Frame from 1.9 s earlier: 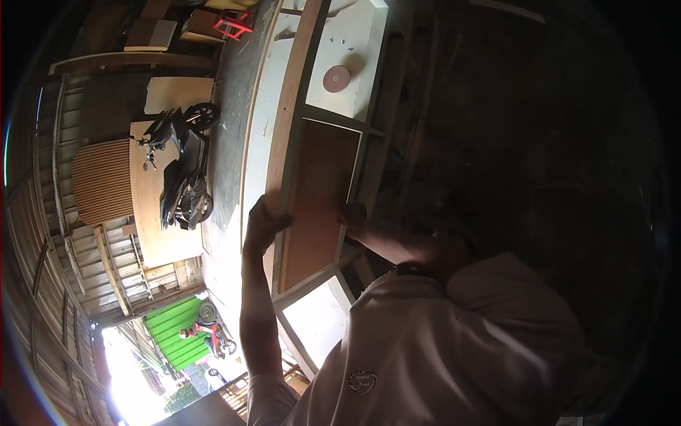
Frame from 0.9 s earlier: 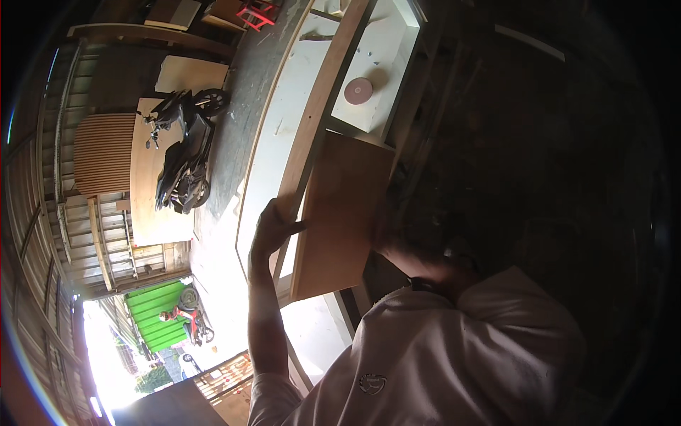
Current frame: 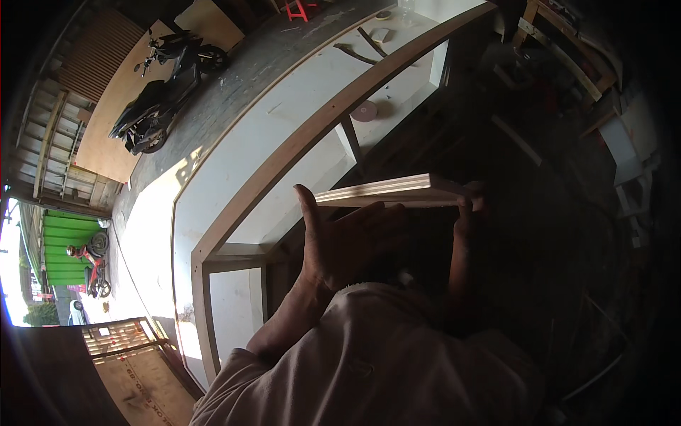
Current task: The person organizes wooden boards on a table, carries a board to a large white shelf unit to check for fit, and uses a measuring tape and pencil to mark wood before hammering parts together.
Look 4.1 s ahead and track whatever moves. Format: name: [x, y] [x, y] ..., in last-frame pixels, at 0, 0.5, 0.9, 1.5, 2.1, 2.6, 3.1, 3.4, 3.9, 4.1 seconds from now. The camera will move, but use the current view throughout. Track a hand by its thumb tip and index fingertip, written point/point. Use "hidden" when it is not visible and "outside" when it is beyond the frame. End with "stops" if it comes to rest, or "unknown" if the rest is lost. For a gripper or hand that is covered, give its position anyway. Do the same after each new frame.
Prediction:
brown rectangular plywood board: [394, 194] [399, 189] [387, 199] [311, 199] [297, 197] [292, 197] stops
left hand: [305, 189]/[385, 205] [360, 228]/[368, 219] [338, 256]/[339, 248] [277, 203]/[258, 159] [284, 186]/[277, 165] [283, 186]/[275, 168] [280, 184]/[275, 168] [281, 183]/[280, 162] stops
right hand: [465, 195]/[470, 185] [480, 213]/[484, 212] [441, 216]/[425, 215] [353, 191]/[349, 178] [332, 193]/[337, 178] [325, 194]/[326, 184] [326, 195]/[319, 192] [326, 191]/[319, 188] stops

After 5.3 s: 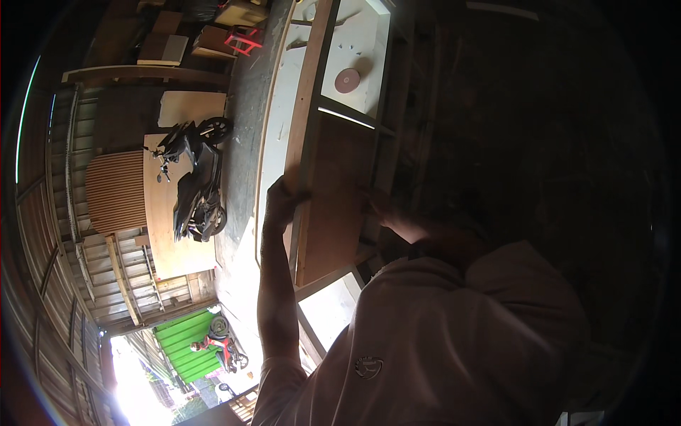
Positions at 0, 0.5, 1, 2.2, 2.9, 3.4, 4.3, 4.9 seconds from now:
left hand: [310, 196]/[298, 170] [310, 193]/[300, 173] [310, 192]/[301, 171] [309, 193]/[299, 172] [310, 193]/[300, 172] [303, 229]/[283, 208] [301, 273]/[287, 266] [303, 256]/[291, 245]
right hand: [359, 189]/[354, 189] [358, 189]/[354, 188] [359, 187]/[354, 188] [357, 187]/[353, 190] [357, 187]/[354, 189] [361, 187]/[355, 186] [351, 197]/[343, 184] [350, 205]/[341, 186]

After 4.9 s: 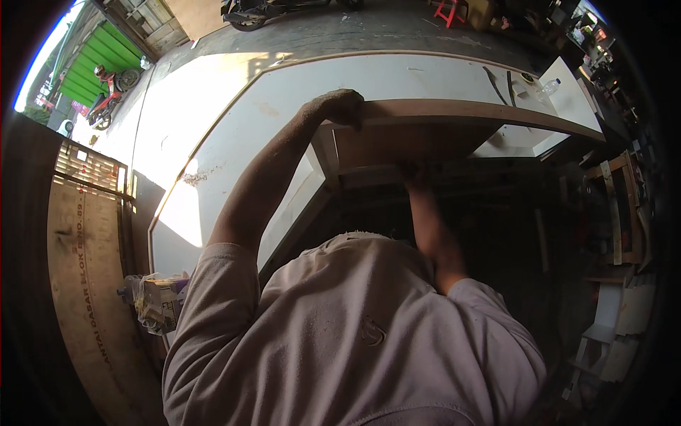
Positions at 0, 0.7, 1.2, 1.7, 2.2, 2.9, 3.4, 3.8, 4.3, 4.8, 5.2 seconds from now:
brown rectangular plywood board: [410, 143] [417, 141] [433, 142] [434, 149] [433, 145] [442, 146] [459, 151] [463, 152] [459, 151] [421, 139] [417, 142]
left hand: [356, 129]/[357, 112] [354, 130]/[355, 115] [346, 130]/[351, 116] [337, 131]/[341, 116] [341, 130]/[345, 119] [385, 126]/[387, 102] [477, 126]/[472, 103] [479, 123]/[471, 102] [476, 124]/[469, 101] [339, 65]/[321, 60] [233, 163]/[225, 167]
right hand: [405, 157]/[412, 143] [398, 160]/[413, 144] [413, 150]/[412, 144] [416, 159]/[408, 151] [413, 158]/[404, 153] [414, 157]/[405, 153] [415, 157]/[405, 153] [419, 157]/[409, 154] [412, 158]/[406, 152] [416, 155]/[411, 147] [406, 159]/[416, 144]

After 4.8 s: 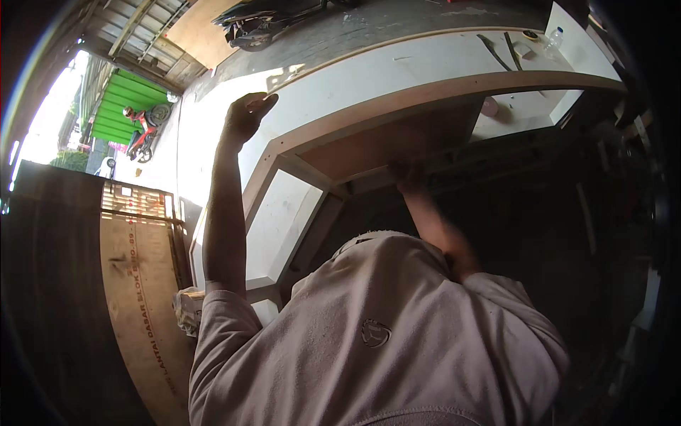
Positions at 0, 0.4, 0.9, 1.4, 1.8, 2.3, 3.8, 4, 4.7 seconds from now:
brown rectangular plywood board: [392, 138] [398, 140] [387, 145] [379, 145] [389, 144] [393, 160] [390, 144] stops
left hand: [279, 95]/[270, 93] [224, 199]/[224, 201] [235, 209]/[238, 212] [234, 209]/[238, 213] [233, 209]/[240, 214] [238, 218]/[240, 218] [249, 239]/[257, 248] [299, 284]/[314, 292] unknown
right hand: [408, 152]/[405, 143] [400, 158]/[409, 139] [398, 152]/[398, 135] [404, 144]/[400, 140] [396, 157]/[401, 142] [414, 170]/[406, 166] [468, 270]/[470, 274] [455, 273]/[459, 276] [465, 287]/[471, 288]

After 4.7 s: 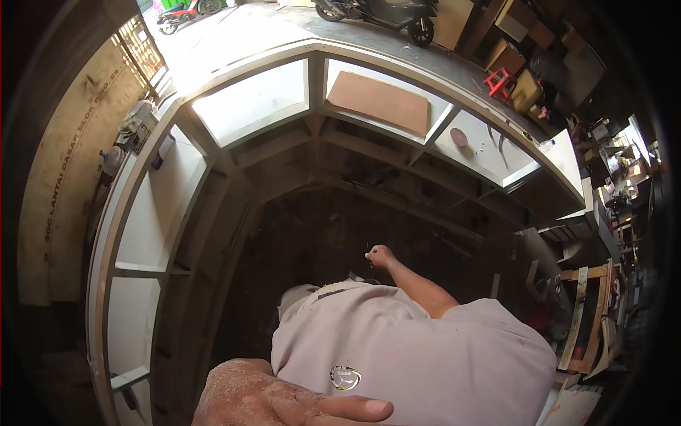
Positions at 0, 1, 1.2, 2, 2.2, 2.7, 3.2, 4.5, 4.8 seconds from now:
right hand: [367, 254]/[370, 259] [374, 298]/[379, 297] [363, 322]/[368, 316] [364, 349]/[361, 346] [330, 363]/[328, 362] outside outside outside outside

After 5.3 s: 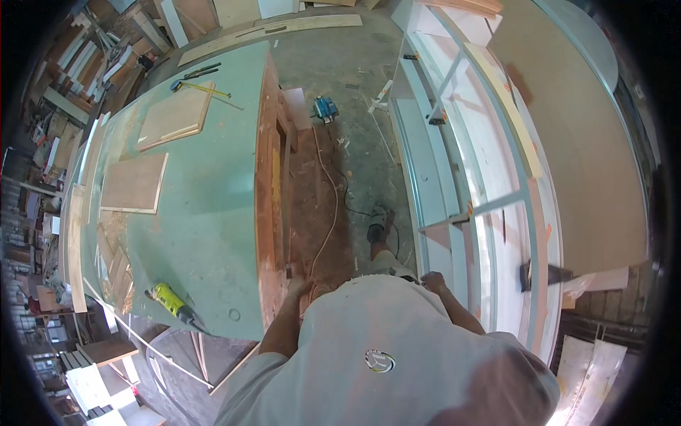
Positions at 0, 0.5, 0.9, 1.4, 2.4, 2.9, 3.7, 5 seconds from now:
blue and yellow tape measure: [176, 85] [176, 85] [176, 85] [176, 85] [176, 85] [176, 85] [179, 95] [224, 17]
left hand: [312, 279]/[303, 277] [334, 223]/[328, 227] [330, 164]/[324, 173] [305, 64]/[303, 71] [254, 36]/[258, 37] [182, 82]/[188, 85] [177, 96]/[193, 97] [227, 17]/[225, 26]
right hand: [421, 285]/[423, 284] [422, 165]/[424, 165] [390, 127]/[391, 125] [385, 74]/[387, 76] [335, 31]/[335, 31] [292, 28]/[294, 30] [230, 57]/[232, 59] [202, 87]/[201, 93]

